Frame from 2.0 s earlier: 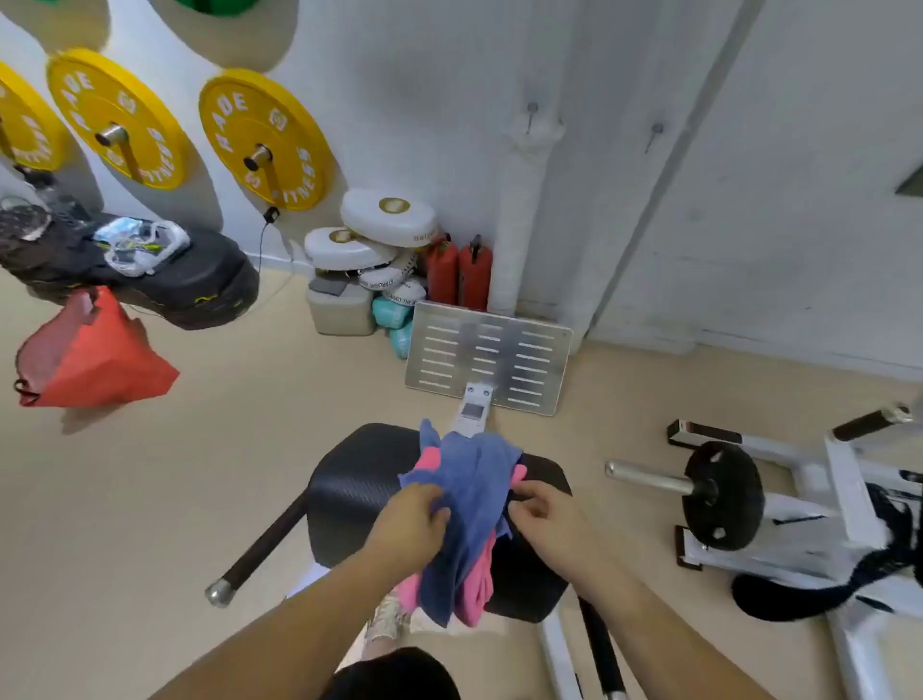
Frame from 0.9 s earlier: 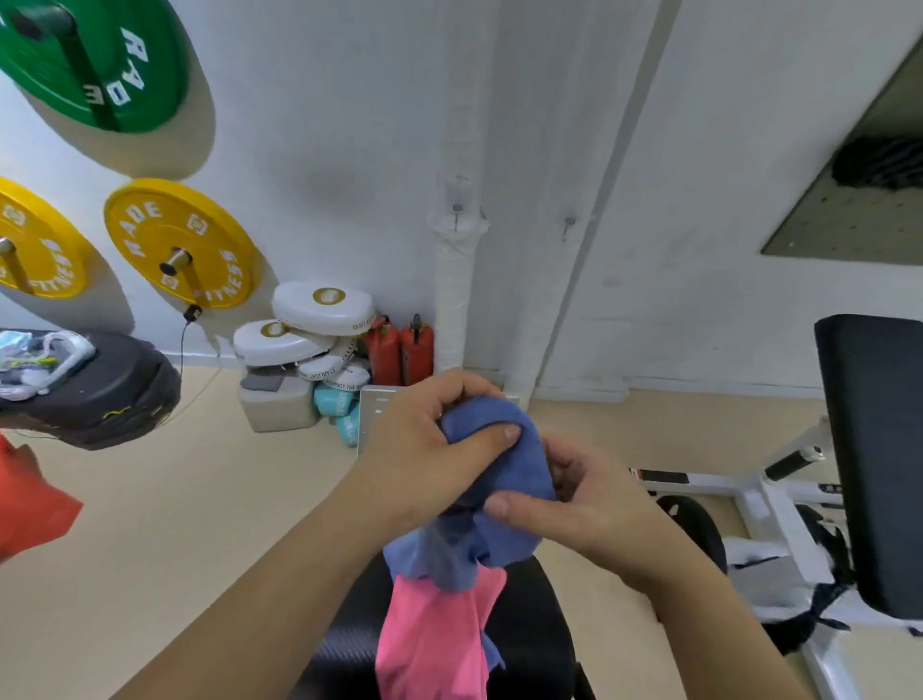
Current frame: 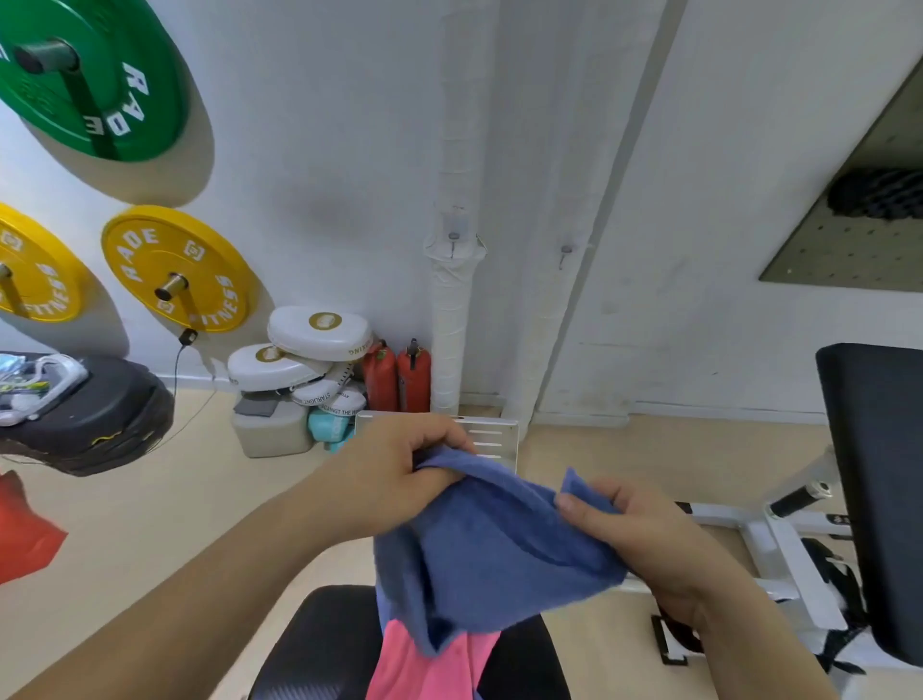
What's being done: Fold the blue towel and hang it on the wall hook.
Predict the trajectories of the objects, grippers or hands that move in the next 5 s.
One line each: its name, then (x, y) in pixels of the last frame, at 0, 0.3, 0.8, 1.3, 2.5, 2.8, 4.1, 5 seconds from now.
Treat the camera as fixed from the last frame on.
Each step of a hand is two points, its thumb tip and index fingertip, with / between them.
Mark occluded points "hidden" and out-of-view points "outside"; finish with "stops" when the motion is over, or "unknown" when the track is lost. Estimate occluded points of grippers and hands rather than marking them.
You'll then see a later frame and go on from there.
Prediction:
blue towel: (490, 551) (480, 485) (490, 475) outside (427, 684) (428, 679) (516, 612) outside
left hand: (456, 464)/(477, 466) (377, 423)/(386, 428) (352, 405)/(381, 416) outside (372, 592)/(371, 594) (376, 595)/(380, 585) (394, 500)/(403, 502) outside
right hand: (548, 498)/(557, 526) (609, 377)/(607, 382) (640, 457)/(608, 469) outside (508, 604)/(513, 617) (494, 610)/(493, 605) (644, 699)/outside outside

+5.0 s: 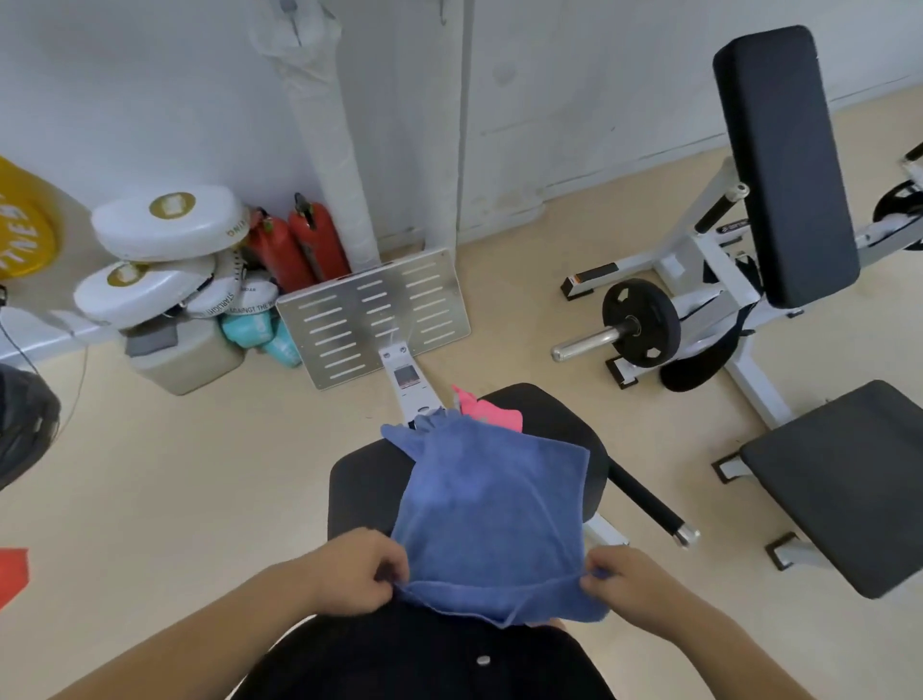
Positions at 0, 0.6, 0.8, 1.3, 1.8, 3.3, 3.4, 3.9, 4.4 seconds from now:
blue towel: (493, 522) (494, 478) (492, 478) (533, 399) (586, 419) (484, 502) (472, 528) (485, 489) (493, 493)
left hand: (377, 587)/(400, 596) (519, 566)/(493, 549) (484, 550)/(477, 542) (418, 418)/(411, 402) (468, 436)/(465, 386) (369, 512)/(386, 522) (369, 528)/(378, 540) (404, 441)/(413, 440) (431, 450)/(442, 446)
right hand: (588, 578)/(600, 593) (552, 506)/(554, 524) (566, 474)/(559, 484) (661, 361)/(643, 362) (627, 372)/(611, 372) (587, 494)/(575, 511) (581, 505)/(574, 522) (570, 456)/(564, 463) (558, 472)/(562, 473)

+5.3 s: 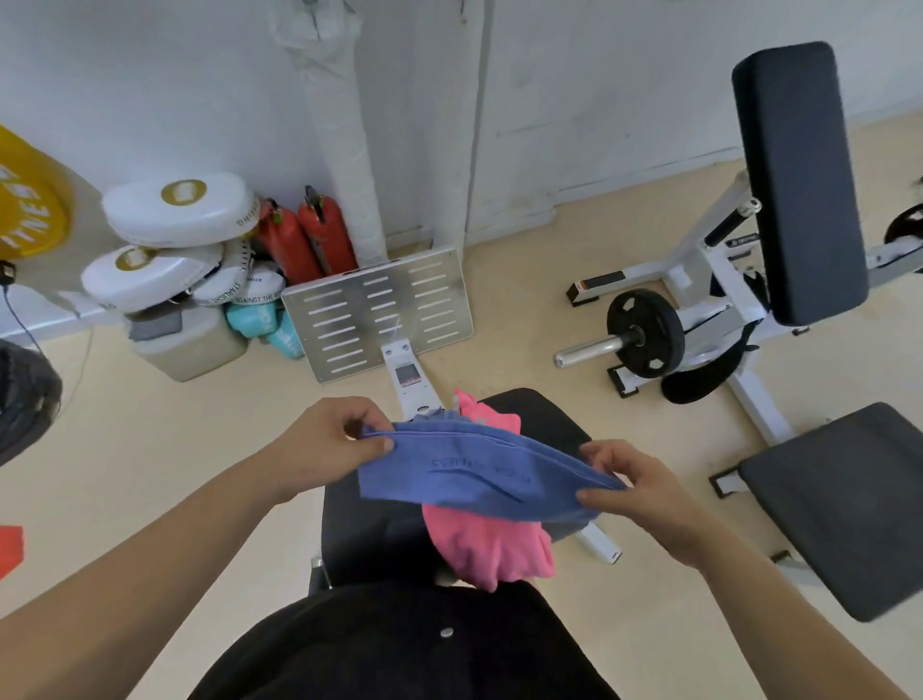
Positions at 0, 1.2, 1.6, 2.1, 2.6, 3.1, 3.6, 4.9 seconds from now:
blue towel: (479, 469) (414, 510) (481, 525) (478, 508) (468, 492) (510, 452) (554, 529) (35, 191)
left hand: (382, 443)/(385, 443) (326, 476)/(324, 487) (484, 473)/(472, 479) (449, 470)/(445, 459) (456, 472)/(433, 458) (495, 493)/(521, 462) (533, 588)/(512, 537) outside
right hand: (581, 498)/(596, 488) (491, 461)/(499, 474) (514, 475)/(509, 485) (505, 486)/(506, 480) (481, 481)/(499, 462) (508, 432)/(510, 445) (610, 524)/(564, 512) (83, 207)/(107, 137)

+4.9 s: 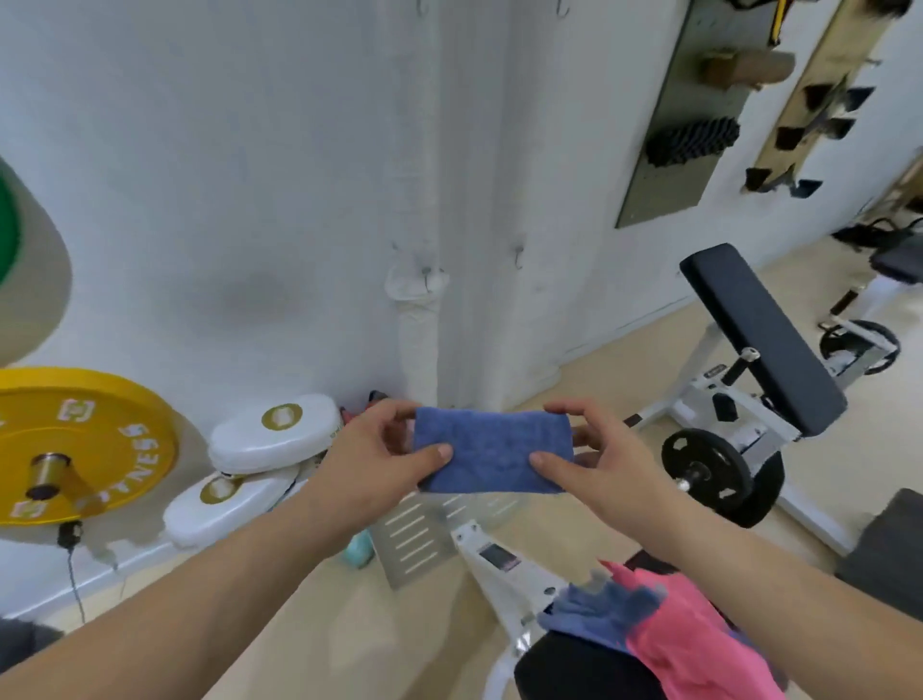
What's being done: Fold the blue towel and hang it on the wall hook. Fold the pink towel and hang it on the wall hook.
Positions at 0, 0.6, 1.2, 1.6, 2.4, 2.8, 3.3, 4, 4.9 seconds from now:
blue towel: (492, 450) (496, 145) outside outside outside outside outside outside hidden
left hand: (449, 449)/(434, 414) (455, 132)/(461, 99) outside outside outside outside outside outside (531, 551)/(549, 534)
right hand: (534, 455)/(545, 407) (533, 150)/(541, 140) outside outside outside outside outside outside (642, 582)/(628, 605)

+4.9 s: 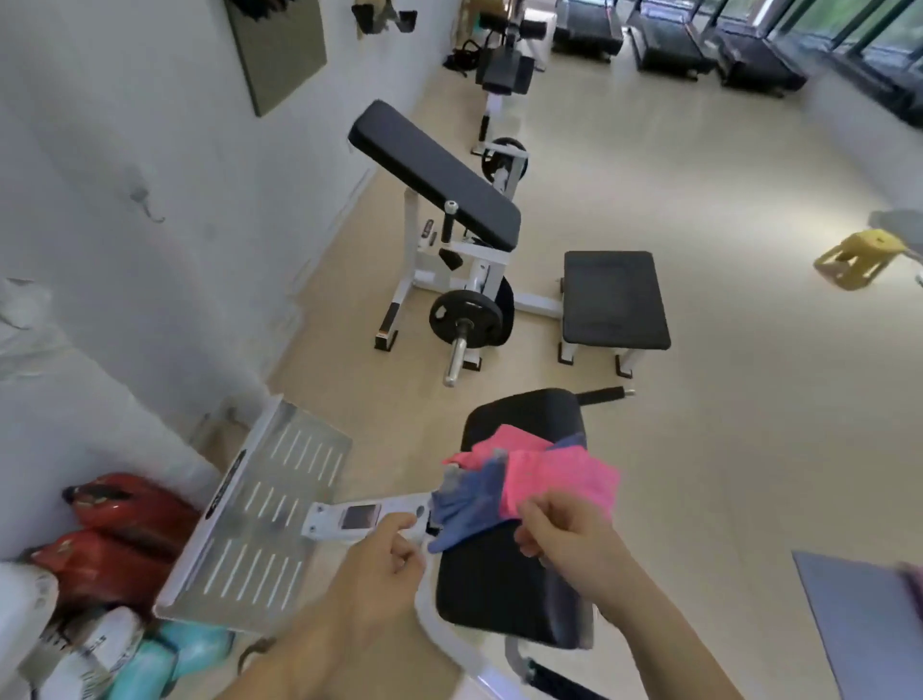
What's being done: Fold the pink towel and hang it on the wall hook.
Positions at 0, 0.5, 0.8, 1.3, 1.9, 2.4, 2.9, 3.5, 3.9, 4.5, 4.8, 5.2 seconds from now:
pink towel: (560, 481) (560, 481) (574, 491) (654, 497) (854, 583) (899, 450) (899, 387) (710, 320) (629, 185) (647, 404) (708, 478) (656, 476)
left hand: (419, 560)/(423, 527) (538, 509)/(538, 509) (543, 484)/(532, 482) (640, 493)/(641, 498) (838, 492)/(846, 488) outside/(893, 453) (876, 369)/(887, 345) (683, 238)/(690, 229) (588, 106)/(588, 91) (645, 454)/(666, 435) (719, 525)/(716, 522) (620, 521)/(630, 513)
right hand: (527, 511)/(530, 541) (651, 529)/(640, 533) (649, 501)/(642, 517) (760, 535)/(749, 535) (843, 517)/(864, 503) (904, 413)/outside (898, 317)/(874, 331) (718, 295)/(707, 286) (669, 122)/(672, 141) (703, 381)/(695, 372) (760, 427)/(762, 429) (694, 422)/(684, 420)

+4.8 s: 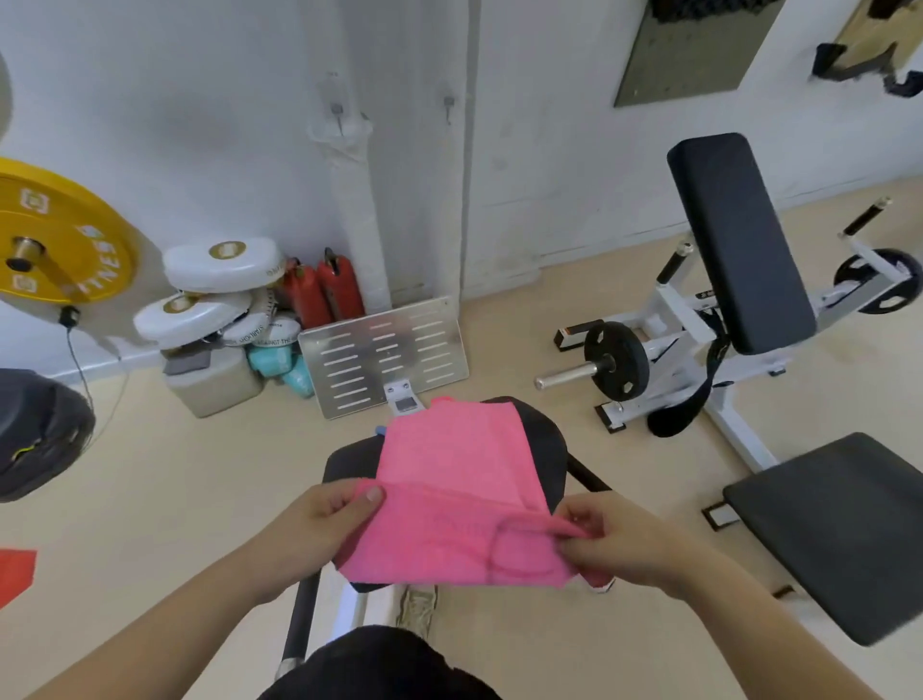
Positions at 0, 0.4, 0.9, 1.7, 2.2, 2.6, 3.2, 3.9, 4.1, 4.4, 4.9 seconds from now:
pink towel: (459, 502) (460, 481) (448, 440) (451, 446) (455, 414) (500, 357) (464, 411) (455, 427) (449, 431) (448, 436) (445, 426)
left hand: (382, 488)/(401, 506) (378, 443)/(399, 460) (383, 392)/(386, 406) (401, 414)/(405, 407) (397, 390)/(393, 381) (426, 330)/(415, 321) (391, 441)/(385, 435) (378, 422)/(382, 425) (371, 432)/(381, 431) (380, 436)/(383, 431) (389, 425)/(384, 429)
right hand: (568, 550)/(563, 551) (538, 490)/(541, 488) (511, 380)/(505, 386) (501, 399)/(499, 396) (524, 391)/(525, 384) (597, 345)/(595, 338) (549, 432)/(545, 437) (517, 400)/(523, 409) (503, 385)/(503, 392) (495, 404)/(500, 407) (496, 399)/(509, 402)

